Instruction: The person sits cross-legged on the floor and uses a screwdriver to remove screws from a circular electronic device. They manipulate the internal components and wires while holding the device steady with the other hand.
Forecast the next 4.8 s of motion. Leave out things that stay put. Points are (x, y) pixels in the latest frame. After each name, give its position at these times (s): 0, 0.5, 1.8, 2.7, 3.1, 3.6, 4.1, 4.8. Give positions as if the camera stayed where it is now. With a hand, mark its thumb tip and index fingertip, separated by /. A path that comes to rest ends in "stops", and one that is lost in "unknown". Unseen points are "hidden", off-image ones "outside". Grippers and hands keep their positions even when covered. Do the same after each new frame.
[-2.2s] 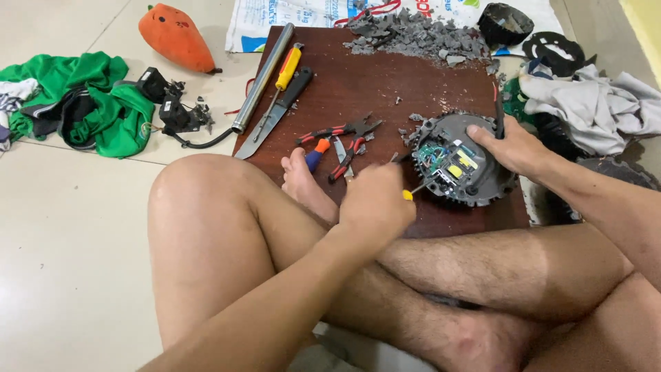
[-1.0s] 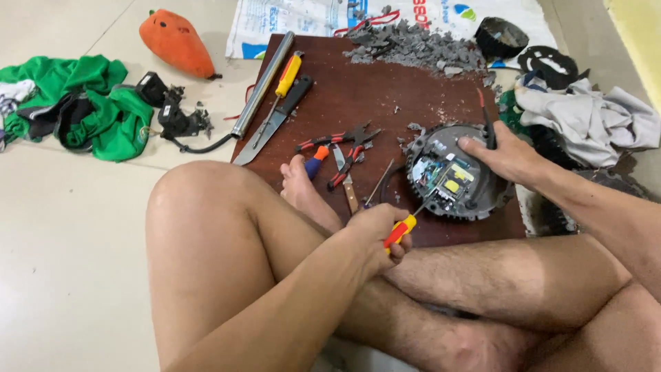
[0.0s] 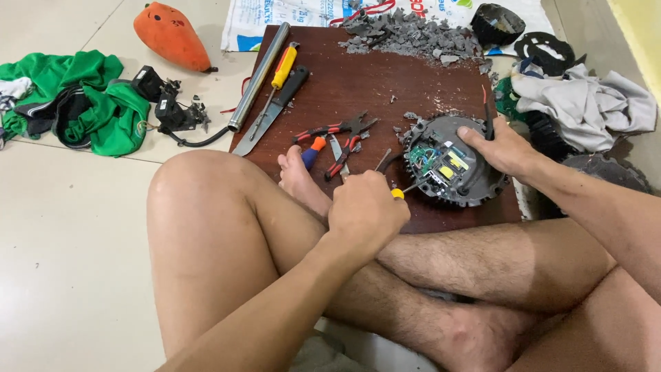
yellow and red screwdriver: (399, 193) (399, 193) hidden (407, 213) (406, 193) (410, 212) (407, 216) (404, 198)
left hand: (391, 204)/(378, 201) (397, 205)/(382, 202) (400, 201)/(398, 202) (408, 205)/(409, 218) (388, 206)/(386, 196) (417, 209)/(411, 221) (405, 207)/(415, 225) (402, 211)/(383, 210)
right hand: (452, 129)/(476, 139) (451, 129)/(474, 139) (467, 134)/(473, 135) (464, 140)/(482, 140) (466, 135)/(487, 130) (464, 134)/(484, 130) (457, 128)/(485, 125) (456, 132)/(479, 139)

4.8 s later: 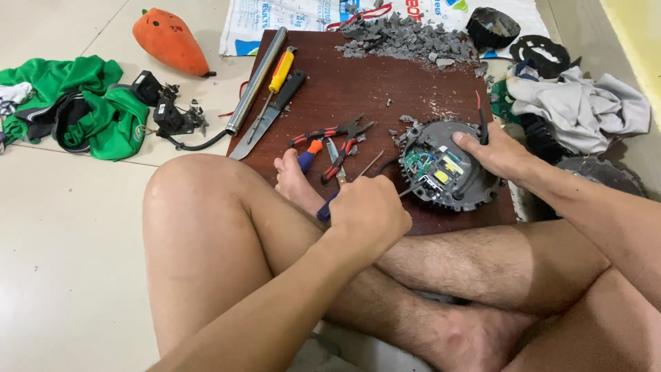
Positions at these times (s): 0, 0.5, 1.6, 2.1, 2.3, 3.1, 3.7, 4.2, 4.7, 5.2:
yellow and red screwdriver: (397, 197) (396, 198) (403, 190) hidden hidden hidden (404, 198) (404, 210) (403, 204) (403, 198)
left hand: (395, 211)/(377, 210) (397, 204)/(379, 208) (396, 194)/(382, 191) (395, 186)/(387, 181) (403, 195)/(406, 203) (400, 192)/(404, 181) (405, 211)/(392, 198) (399, 205)/(398, 211) (393, 199)/(395, 199) (390, 192)/(390, 185)
right hand: (449, 133)/(473, 140) (447, 135)/(472, 143) (414, 168)/(449, 125) (436, 183)/(447, 127) (436, 179)/(447, 129) (436, 186)/(447, 130) (436, 188)/(449, 129) (430, 189)/(447, 126) (437, 187)/(450, 127) (431, 185)/(448, 128)

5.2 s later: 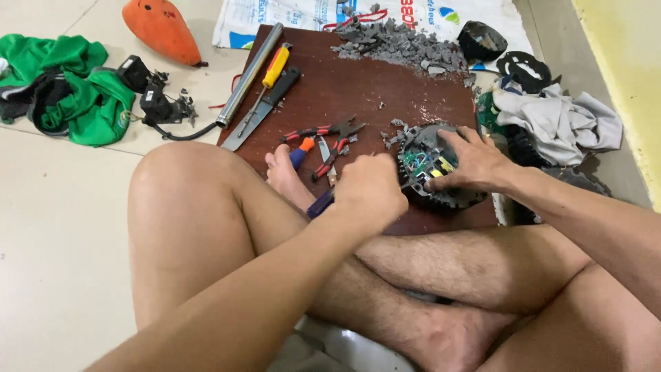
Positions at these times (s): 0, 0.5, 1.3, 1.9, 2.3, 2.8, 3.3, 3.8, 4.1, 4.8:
left hand: (384, 191)/(384, 185) (400, 177)/(390, 197) (393, 203)/(386, 182) (401, 203)/(401, 199) (397, 187)/(401, 208) (390, 199)/(389, 194) (398, 201)/(390, 181) (392, 186)/(382, 184) (388, 189)/(374, 190) (397, 188)/(382, 195)

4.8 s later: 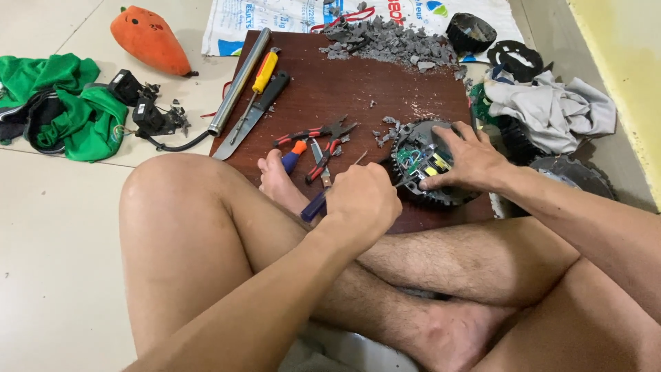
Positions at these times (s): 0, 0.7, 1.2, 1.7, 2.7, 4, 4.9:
yellow and red screwdriver: (391, 197) (393, 206) (396, 203) (395, 187) (391, 211) (395, 220) (394, 212)
left hand: (387, 188)/(373, 195) (395, 199)/(391, 212) (396, 194)/(393, 206) (376, 201)/(378, 203) (403, 206)/(387, 218) (396, 204)/(396, 219) (398, 204)/(397, 202)

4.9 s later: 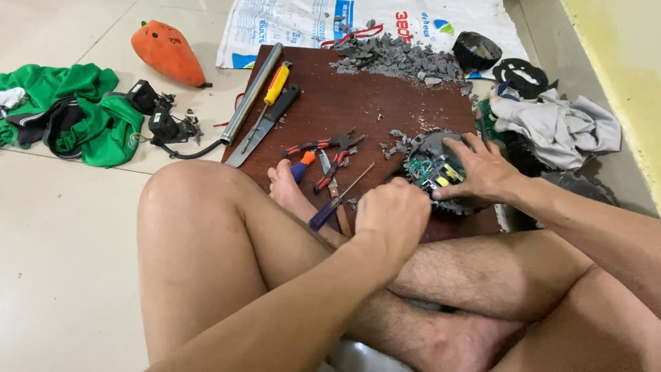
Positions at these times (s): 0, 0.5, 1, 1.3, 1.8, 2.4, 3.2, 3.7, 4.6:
round gray device with exposed circuit board: (447, 173) (447, 171) (443, 170) (447, 176) (453, 180) (454, 173) (446, 185) stops
yellow and red screwdriver: (401, 220) (400, 216) (399, 205) (391, 208) (389, 198) (387, 183) stops
dark purple-handled screwdriver: (342, 195) (342, 195) (342, 195) (342, 195) (352, 180) (381, 212) (340, 176) (360, 215) (367, 217)
left hand: (404, 213)/(403, 210) (412, 208)/(403, 209) (395, 197)/(401, 214) (393, 202)/(387, 210) (366, 194)/(346, 176) (374, 216)/(377, 217) (348, 176)/(336, 179) (363, 223)/(371, 216) (372, 219)/(381, 218)
right hand: (433, 199)/(449, 142) (431, 197)/(446, 140) (431, 198)/(444, 138) (427, 198)/(449, 145) (422, 195)/(466, 152) (443, 176)/(484, 146) (419, 189)/(443, 137) (419, 192)/(451, 140) (419, 191)/(451, 140)

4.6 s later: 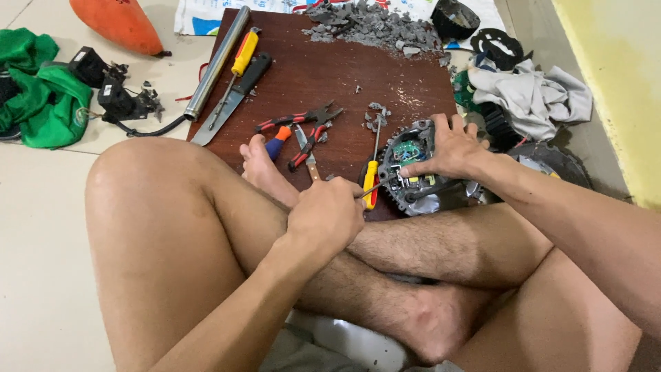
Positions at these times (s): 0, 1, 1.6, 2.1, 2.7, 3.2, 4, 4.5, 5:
dark purple-handled screwdriver: (351, 202) hidden hidden (355, 199) (356, 198) (352, 198) (368, 197) (377, 197) (364, 197)
left hand: (356, 204)/(365, 202) (373, 215)/(375, 210) (362, 200)/(362, 203) (349, 204)/(364, 199) (349, 205)/(363, 198) (345, 204)/(360, 196) (438, 191)/(431, 189) (380, 206)/(368, 200) (363, 199)/(370, 201)
right hand: (403, 173)/(434, 120) (402, 173)/(436, 120) (403, 175)/(439, 122) (406, 174)/(438, 121) (409, 176)/(439, 123) (404, 177)/(432, 121) (424, 165)/(433, 119) (409, 173)/(438, 119) (407, 174)/(436, 120)

